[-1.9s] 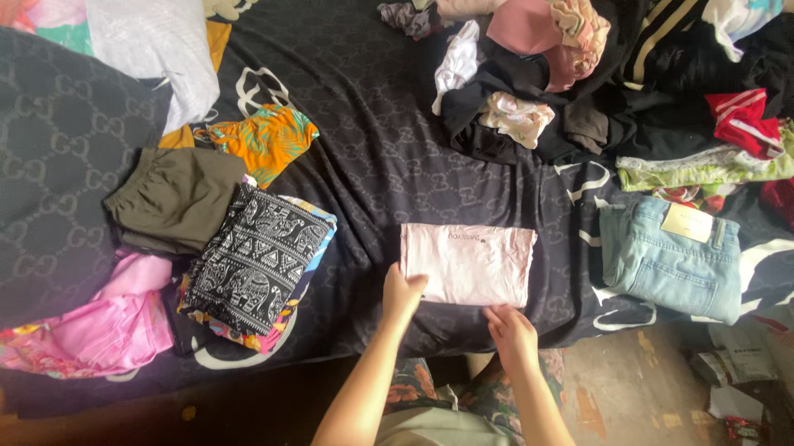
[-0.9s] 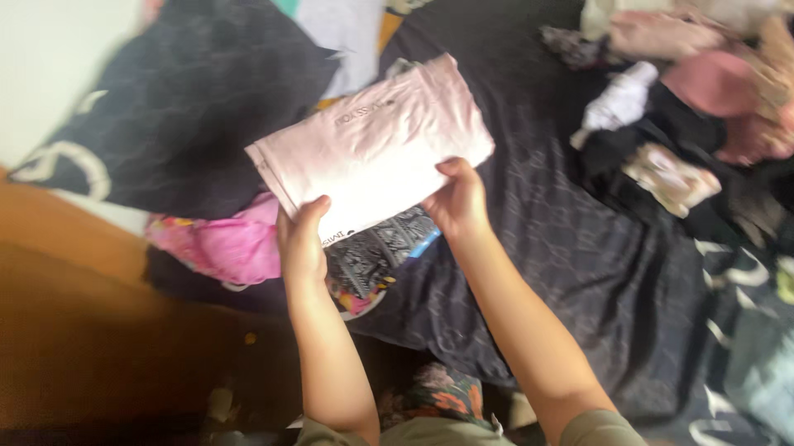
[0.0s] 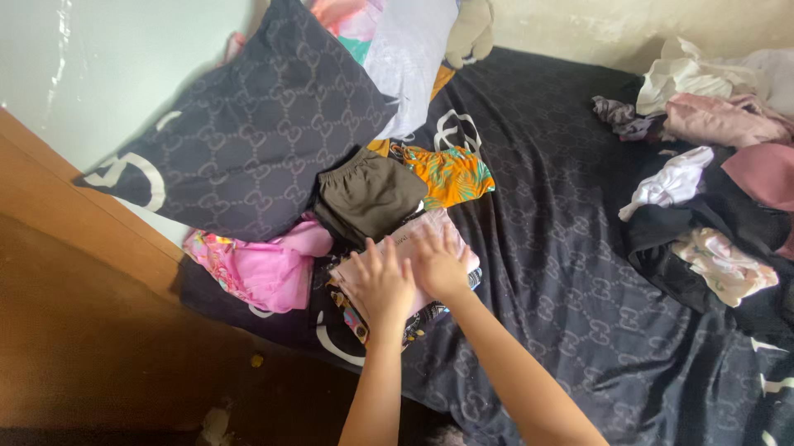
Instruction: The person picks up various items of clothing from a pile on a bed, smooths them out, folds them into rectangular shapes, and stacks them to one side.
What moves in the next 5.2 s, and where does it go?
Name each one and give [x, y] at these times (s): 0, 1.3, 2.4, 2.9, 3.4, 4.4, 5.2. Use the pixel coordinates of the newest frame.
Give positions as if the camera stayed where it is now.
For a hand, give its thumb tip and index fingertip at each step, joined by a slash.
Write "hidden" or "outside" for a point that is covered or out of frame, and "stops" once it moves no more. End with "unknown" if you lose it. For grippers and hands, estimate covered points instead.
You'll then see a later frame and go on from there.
pale pink lettered garment: [407, 263] [384, 241] stops
cream cartoon-print pants: outside outside outside outside outside [775, 198] [616, 359]
black garment: [676, 266] [676, 266] [702, 318] [672, 319] [743, 336] outside outside
left hand: [404, 267]/[382, 244] [598, 342]/[591, 308] [583, 336]/[583, 309] [582, 333]/[581, 309] [582, 336]/[578, 312] [583, 339]/[581, 311] [555, 347]/[546, 330]
right hand: [413, 264]/[416, 233] [609, 351]/[607, 347] [629, 353]/[636, 348] [683, 284]/[716, 273] outside outside [612, 398]/[639, 356]

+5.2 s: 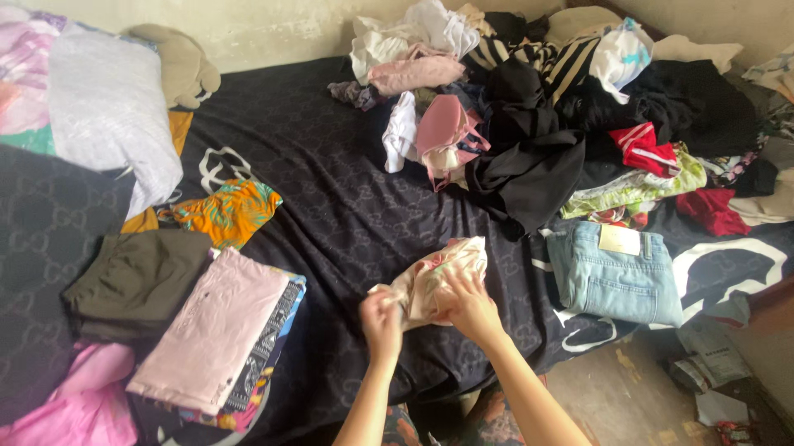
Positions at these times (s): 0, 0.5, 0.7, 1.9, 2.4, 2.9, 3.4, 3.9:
cream cartoon-print pants: [434, 282] [440, 290] [465, 300] [431, 277] [435, 285] [437, 283] [438, 286] [448, 296]
left hand: [397, 303]/[384, 295] [432, 316]/[432, 295] [400, 282]/[397, 267] [341, 260]/[330, 257] [352, 286]/[363, 270] [361, 286]/[349, 281] [350, 272]/[349, 263] [333, 313]/[333, 307]
right hand: [447, 311]/[443, 270] [469, 320]/[474, 311] [529, 284]/[535, 279] [521, 253]/[528, 259] [523, 279]/[493, 253] [518, 281]/[522, 256] [528, 264]/[531, 252] [577, 324]/[591, 308]

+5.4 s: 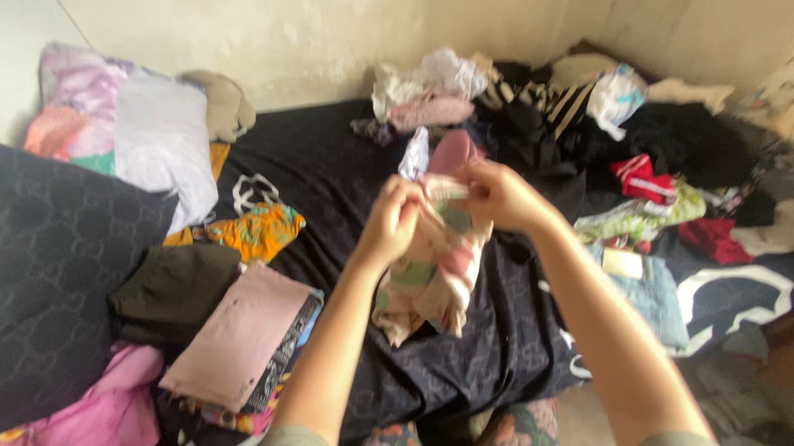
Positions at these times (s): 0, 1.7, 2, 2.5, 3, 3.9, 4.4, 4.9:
cream cartoon-print pants: [432, 260] [507, 47] [497, 76] [479, 83] [498, 228] [463, 189] [440, 228] [403, 205]
left hand: [413, 203]/[417, 200] outside unknown
right hand: [461, 209]/[459, 186] outside outside [613, 20]/[618, 37] [556, 148]/[536, 132] [590, 92]/[565, 86] [523, 136]/[522, 123] [483, 289]/[483, 282]

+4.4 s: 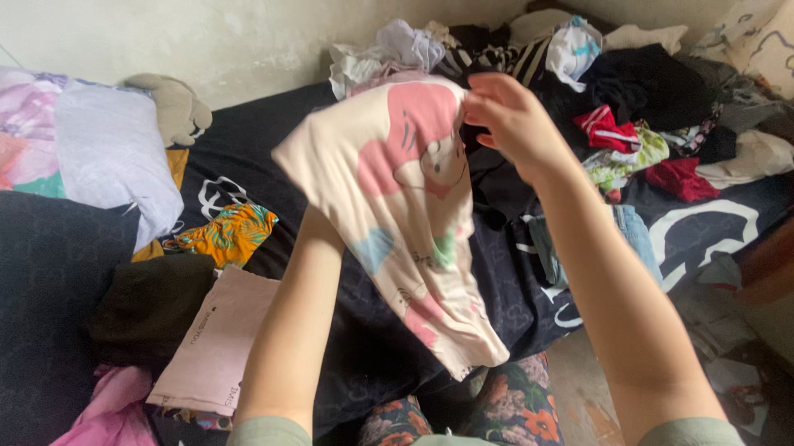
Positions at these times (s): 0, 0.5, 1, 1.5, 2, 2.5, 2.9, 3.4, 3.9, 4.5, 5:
cream cartoon-print pants: [403, 204] [366, 186] [375, 205] [381, 200] [375, 207] [375, 216] [375, 223] [381, 202] [371, 200] [374, 213] [366, 215]
left hand: [345, 120]/[373, 110] [303, 127]/[327, 117] [321, 127]/[344, 120] [326, 118]/[350, 112] [324, 126]/[346, 122] [327, 144]/[347, 142] [327, 156]/[346, 155] [320, 129]/[338, 129] [321, 135]/[338, 137] [342, 157]/[358, 163] [325, 173]/[338, 181]
right hand: [475, 97]/[473, 84] [460, 258]/[460, 252] [449, 277]/[452, 276] [441, 245]/[456, 242] [448, 211]/[454, 210] [447, 170]/[448, 167] [453, 147]/[443, 160] [480, 83]/[465, 102] [464, 142]/[449, 138] [431, 155]/[429, 145] [414, 197]/[407, 124]

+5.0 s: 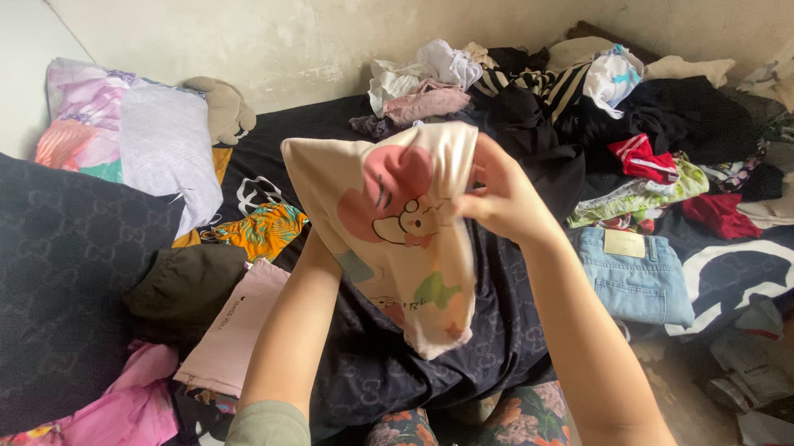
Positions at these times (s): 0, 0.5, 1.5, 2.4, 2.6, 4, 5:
cream cartoon-print pants: [397, 223] [397, 241] [390, 221] [433, 169] [439, 174] [448, 187] [453, 179]
left hand: [360, 181]/[372, 189] [365, 207]/[369, 215] [264, 168]/[357, 142] [374, 127]/[378, 112] [374, 108]/[374, 104] [383, 124]/[376, 92] [369, 109]/[368, 94]
right hand: [447, 209]/[444, 138] [421, 211]/[410, 164] [492, 126]/[487, 130] [506, 99]/[517, 76] [522, 73]/[539, 70] [526, 144]/[516, 109] [535, 91]/[535, 70]

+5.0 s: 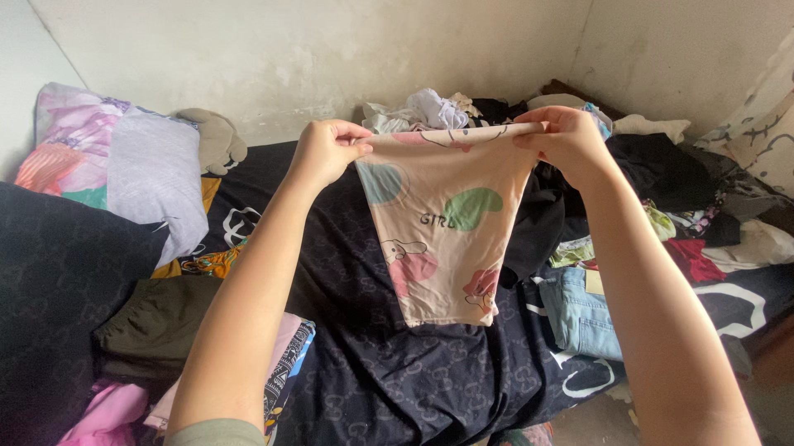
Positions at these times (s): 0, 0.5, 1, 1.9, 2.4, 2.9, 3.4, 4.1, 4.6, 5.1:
cream cartoon-print pants: [444, 217] [436, 217] [436, 381] [439, 359] [445, 351] [399, 325] [234, 376] [234, 375] [235, 368] [236, 354]
left hand: [367, 150]/[366, 136] [371, 166]/[370, 156] outside [402, 333]/[379, 319] [416, 344]/[421, 348] [361, 339]/[361, 326] [219, 416]/[171, 432] [223, 385]/[189, 384] [254, 364]/[216, 361] [441, 343]/[426, 321]
right hand: [519, 140]/[519, 122] [511, 169]/[516, 153] outside/[516, 429] [479, 323]/[497, 313] [474, 376]/[489, 387] [442, 332]/[432, 306] [285, 347]/[282, 332] [221, 372]/[207, 345] [324, 345]/[320, 318] [466, 352]/[465, 345]

